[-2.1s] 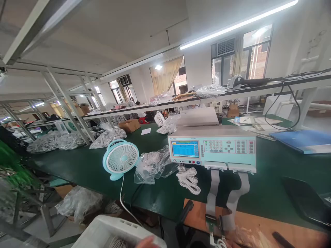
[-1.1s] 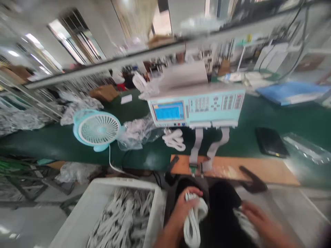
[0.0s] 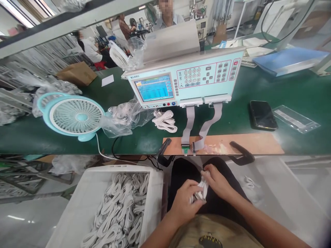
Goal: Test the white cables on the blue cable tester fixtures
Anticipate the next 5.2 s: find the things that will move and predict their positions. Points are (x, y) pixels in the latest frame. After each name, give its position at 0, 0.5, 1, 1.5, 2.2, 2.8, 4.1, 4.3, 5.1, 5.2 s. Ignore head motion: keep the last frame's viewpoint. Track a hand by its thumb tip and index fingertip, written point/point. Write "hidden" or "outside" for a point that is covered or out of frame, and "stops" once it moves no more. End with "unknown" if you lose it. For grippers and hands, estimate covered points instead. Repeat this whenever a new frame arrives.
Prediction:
coiled white cable: (202, 188) (196, 182) (194, 171) (196, 172) (194, 172) (193, 171) (193, 171) (194, 170) (238, 188) (236, 183)
coiled white cable: (192, 199) (182, 202) (185, 193) (174, 189) (178, 186) (182, 184) hidden hidden (192, 191) (195, 189)
left hand: (201, 200)/(204, 192) (194, 173)/(197, 179) (191, 163)/(193, 166) (190, 165)/(190, 172) (186, 160)/(183, 168) (186, 159)/(186, 167) (187, 156)/(189, 163) (187, 156)/(189, 163) (189, 161)/(192, 169) (193, 162)/(194, 168)
right hand: (204, 174)/(203, 172) (198, 171)/(200, 176) (194, 160)/(196, 164) (193, 159)/(196, 164) (192, 158)/(195, 161) (193, 158)/(195, 162) (192, 159)/(191, 158) (192, 159)/(192, 159) (224, 173)/(228, 176) (225, 177)/(226, 176)

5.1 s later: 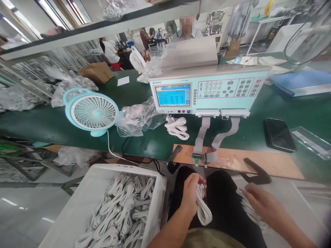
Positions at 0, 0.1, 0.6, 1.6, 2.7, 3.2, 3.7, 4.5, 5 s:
coiled white cable: (252, 211) (250, 204) hidden hidden hidden hidden hidden hidden hidden
coiled white cable: (203, 206) (206, 204) (205, 191) (206, 185) hidden (202, 182) (204, 183) hidden hidden
coiled white cable: hidden hidden hidden hidden hidden hidden (176, 201) (205, 212) (209, 198)
coiled white cable: hidden hidden hidden hidden hidden hidden (162, 208) (194, 214) (196, 209)
left hand: (201, 173)/(203, 181) (205, 174)/(205, 181) (208, 180)/(206, 181) (197, 169)/(195, 179) (129, 207)/(137, 196) (151, 184)/(150, 182) (172, 175)/(176, 176) (201, 182)/(203, 181) (212, 197)/(209, 191)
right hand: (237, 191)/(241, 195) (237, 195)/(237, 195) (208, 179)/(209, 186) (205, 170)/(205, 173) unknown

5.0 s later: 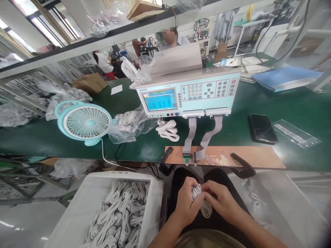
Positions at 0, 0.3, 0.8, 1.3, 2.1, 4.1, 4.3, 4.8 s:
coiled white cable: (198, 195) (197, 194) (196, 182) (197, 180) (195, 178) hidden hidden hidden
coiled white cable: (186, 207) (187, 204) (185, 199) (177, 196) (184, 192) (195, 203) (202, 201) (196, 194)
left hand: (200, 194)/(199, 188) (190, 178)/(191, 187) (192, 171)/(193, 175) (188, 172)/(188, 181) (187, 168)/(190, 176) (192, 179)/(193, 181) (199, 185)/(199, 183) (192, 182)/(191, 184)
right hand: (203, 191)/(202, 195) (198, 184)/(199, 189) (195, 170)/(196, 174) (194, 168)/(195, 171) (193, 170)/(195, 171) unknown

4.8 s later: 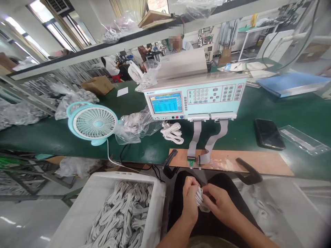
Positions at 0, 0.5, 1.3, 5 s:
coiled white cable: (201, 198) (199, 187) (200, 183) hidden
left hand: (197, 186)/(196, 189) (197, 180)/(198, 180) (192, 172)/(193, 179) (202, 207)/(205, 191)
right hand: (203, 193)/(201, 196) (198, 173)/(198, 180) (197, 170)/(198, 176) unknown

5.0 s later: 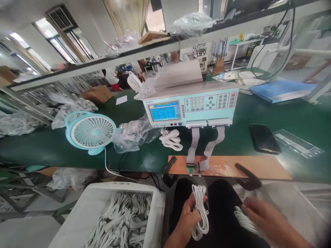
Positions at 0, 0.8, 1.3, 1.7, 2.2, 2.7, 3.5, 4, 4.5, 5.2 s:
coiled white cable: (201, 207) (201, 212) (204, 202) (200, 197) (200, 194) (199, 193) (199, 192) (200, 194) (243, 215) hidden
coiled white cable: (197, 230) (190, 214) (189, 212) (188, 211) (183, 206) (190, 207) (188, 207) (190, 206) (201, 214) (203, 204)
left hand: (203, 217)/(205, 199) (204, 220)/(199, 201) (194, 190)/(196, 191) (196, 186)/(194, 184) (192, 180)/(191, 189) (193, 177)/(196, 185) (192, 175)/(191, 184) (192, 177)/(191, 185) (196, 184)/(199, 194) (202, 195)/(201, 197)

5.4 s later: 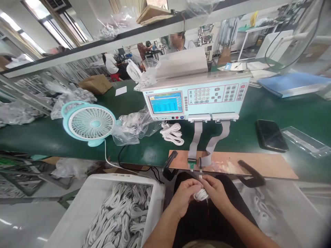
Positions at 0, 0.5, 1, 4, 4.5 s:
coiled white cable: (201, 195) (203, 191) (201, 188) (199, 190) (249, 223)
bunch of coiled white cables: hidden hidden hidden (190, 199) (199, 217)
left hand: (202, 186)/(202, 188) (199, 188)/(199, 181) (193, 175)/(192, 185) (194, 171)/(194, 181) (195, 183)/(204, 192)
right hand: (199, 177)/(199, 184) (200, 176)/(198, 178) (199, 174)/(198, 177) (200, 175)/(200, 181) (229, 200)/(236, 208)

